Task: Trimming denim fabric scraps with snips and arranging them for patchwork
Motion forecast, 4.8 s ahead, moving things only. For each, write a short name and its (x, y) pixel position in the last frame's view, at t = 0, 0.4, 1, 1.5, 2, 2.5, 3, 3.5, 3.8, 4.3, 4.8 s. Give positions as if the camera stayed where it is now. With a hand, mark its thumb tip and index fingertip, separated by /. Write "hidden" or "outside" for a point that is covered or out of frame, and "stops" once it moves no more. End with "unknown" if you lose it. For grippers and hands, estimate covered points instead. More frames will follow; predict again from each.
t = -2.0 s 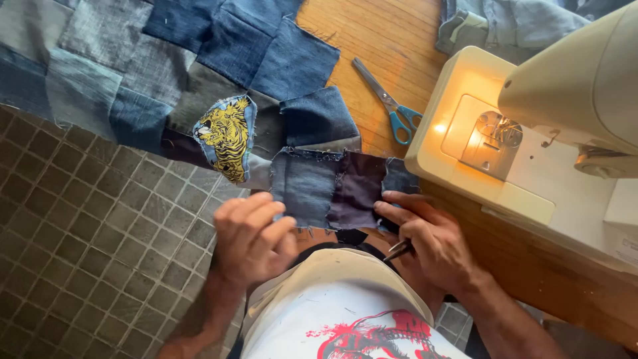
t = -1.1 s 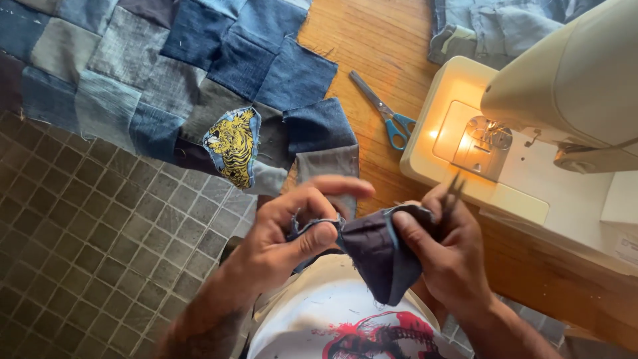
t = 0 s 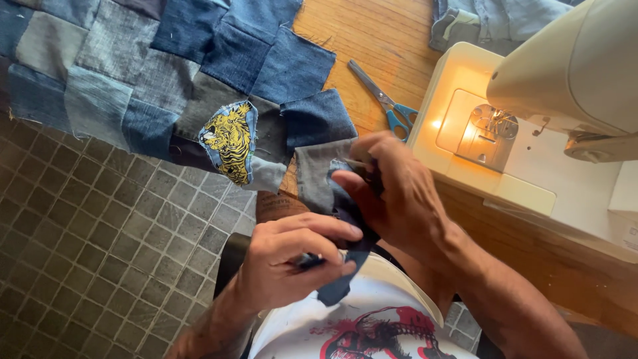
blue and purple denim patch strip: (354, 229) (349, 211) (358, 262) (366, 300) (366, 304) (368, 306) (374, 304) (366, 288) (349, 197) (317, 173) (328, 188)
dark-handled thread snips: (365, 170) (395, 235) (374, 244) (372, 256) (370, 261) (375, 261) (374, 263) (380, 232) (409, 224) (371, 193) (370, 185)
left hand: (354, 264)/(337, 261) (340, 252)/(324, 249) (329, 257)/(324, 252) (337, 280)/(333, 274) (339, 287)/(336, 281) (340, 284)/(336, 278) (340, 285)/(334, 279) (331, 265)/(321, 261) (321, 245)/(313, 242) (329, 227)/(318, 210) (317, 204)/(318, 206)
right hand: (343, 177)/(364, 165) (384, 253)/(376, 216) (386, 256)/(367, 231) (375, 266)/(355, 257) (370, 267)/(350, 272) (376, 267)/(362, 271) (371, 266)/(354, 279) (377, 254)/(380, 245) (369, 238)/(399, 231) (346, 202)/(348, 202) (350, 195)/(374, 212)

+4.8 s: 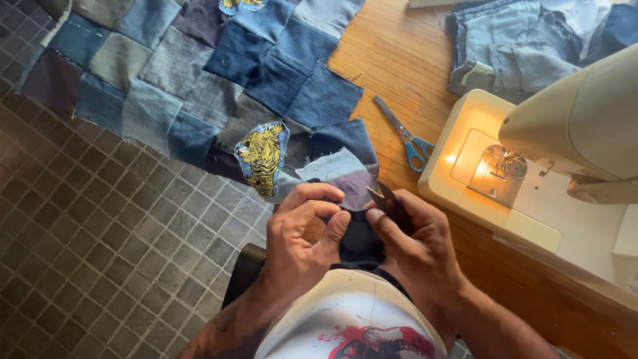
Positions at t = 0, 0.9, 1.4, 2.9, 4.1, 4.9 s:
blue and purple denim patch strip: (353, 204) (337, 216) (354, 233) (352, 243) (346, 207) (349, 209)
dark-handled thread snips: (390, 206) (382, 205) (386, 206) (382, 232) (372, 238) (378, 231)
left hand: (345, 216)/(343, 220) (356, 239)/(350, 244) (355, 237)/(339, 246) (345, 220)/(350, 219) (356, 230)/(350, 215) (352, 228)/(348, 208)
right hand: (371, 214)/(392, 231) (368, 215)/(374, 226) (368, 213)/(357, 215) (376, 242)/(365, 223) (349, 239)/(365, 251) (370, 235)/(367, 231)

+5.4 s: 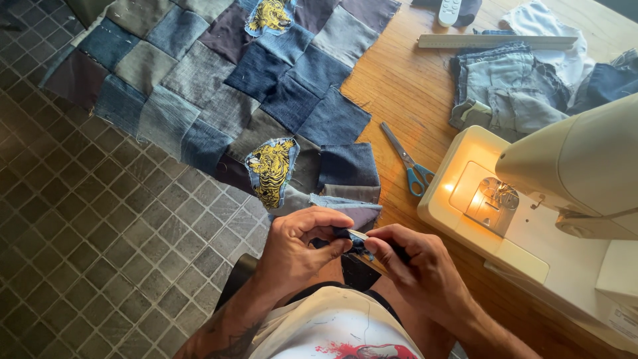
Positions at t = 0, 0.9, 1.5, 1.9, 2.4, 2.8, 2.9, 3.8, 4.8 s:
left hand: (353, 244)/(352, 224) (351, 248)/(352, 225) (352, 251)/(355, 223) (350, 252)/(356, 223) (350, 255)/(357, 220) (351, 260)/(358, 219) (350, 259)/(358, 217) (363, 261)/(366, 213) (358, 241)/(355, 218)
right hand: (369, 244)/(364, 249) (374, 240)/(365, 252) (371, 241)/(369, 258) (371, 242)/(367, 257) (370, 243)/(369, 260) (371, 244)/(372, 259) (372, 245)/(371, 259) (362, 242)/(365, 247) (352, 254)/(356, 258)

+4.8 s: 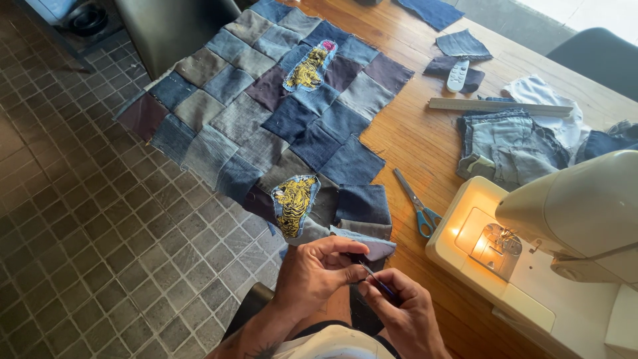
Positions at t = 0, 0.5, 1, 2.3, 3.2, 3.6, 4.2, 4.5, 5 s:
dark-handled thread snips: (380, 284) (393, 276) (391, 274) (381, 276) (381, 276) (382, 274) (382, 269) (383, 271) (387, 272)
left hand: (369, 272)/(367, 251) (364, 268)/(361, 240) (365, 268)/(363, 242) (363, 269)/(364, 239) (368, 274)/(366, 233) (364, 279)/(362, 226) (374, 273)/(363, 222) (373, 286)/(365, 225) (361, 258)/(351, 236)
right hand: (363, 287)/(366, 292) (389, 282)/(386, 271) (384, 279)/(385, 264) (372, 275)/(375, 268) (373, 276)/(377, 267) (374, 276)/(377, 267) (368, 274)/(374, 272) (371, 273)/(371, 275) (376, 269)/(376, 276)

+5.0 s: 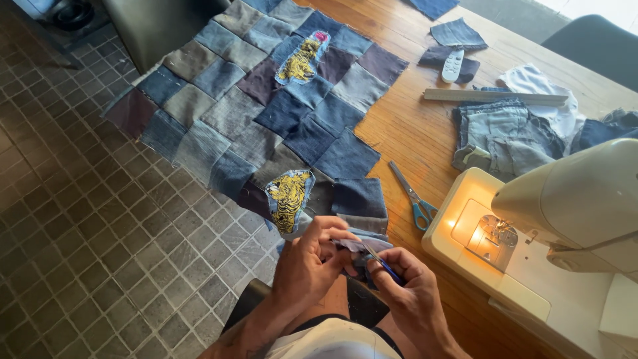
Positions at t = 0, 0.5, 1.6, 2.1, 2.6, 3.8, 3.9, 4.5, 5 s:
blue and purple denim patch strip: (356, 249) (364, 252) (368, 239) (365, 237) (364, 236) (353, 239) (369, 239) (360, 250) (384, 301)
dark-handled thread snips: (384, 265) (388, 265) (389, 270) (385, 267) (386, 268) (410, 277) (409, 276) (401, 286) (411, 265)
left hand: (357, 253)/(346, 230) (336, 243)/(355, 250) (364, 250)/(359, 223) (365, 249)/(366, 228) (364, 250)/(364, 229) (334, 233)/(334, 224) (330, 238)/(342, 232) (365, 281)/(358, 257) (383, 308)/(369, 303)
right hand: (372, 263)/(373, 270) (378, 266)/(380, 272) (384, 279)/(385, 266) (376, 270)/(384, 264) (378, 269)/(383, 266) (409, 282)/(397, 264) (416, 281)/(418, 257) (407, 305)/(394, 275) (395, 258)/(391, 261)

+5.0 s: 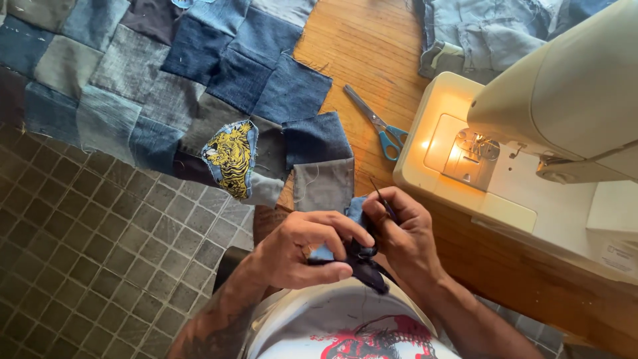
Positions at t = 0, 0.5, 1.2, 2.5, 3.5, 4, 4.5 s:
blue and purple denim patch strip: (359, 254) (318, 171) (321, 167) (317, 166) (317, 165) (316, 164) (307, 164)
dark-handled thread snips: (385, 204) (361, 233) (337, 208) stops
left hand: (355, 271)/(340, 266) (333, 207)/(323, 215) (328, 206)/(325, 211) (328, 206)/(325, 210) (328, 208)/(325, 209) (332, 207)/(328, 206) (330, 209)/(327, 213)
right hand: (367, 201)/(363, 204) (349, 242)/(362, 222) (332, 212)/(340, 205) (331, 211)/(339, 217) (331, 210)/(338, 208) (329, 209)/(340, 219) (331, 209)/(342, 218)

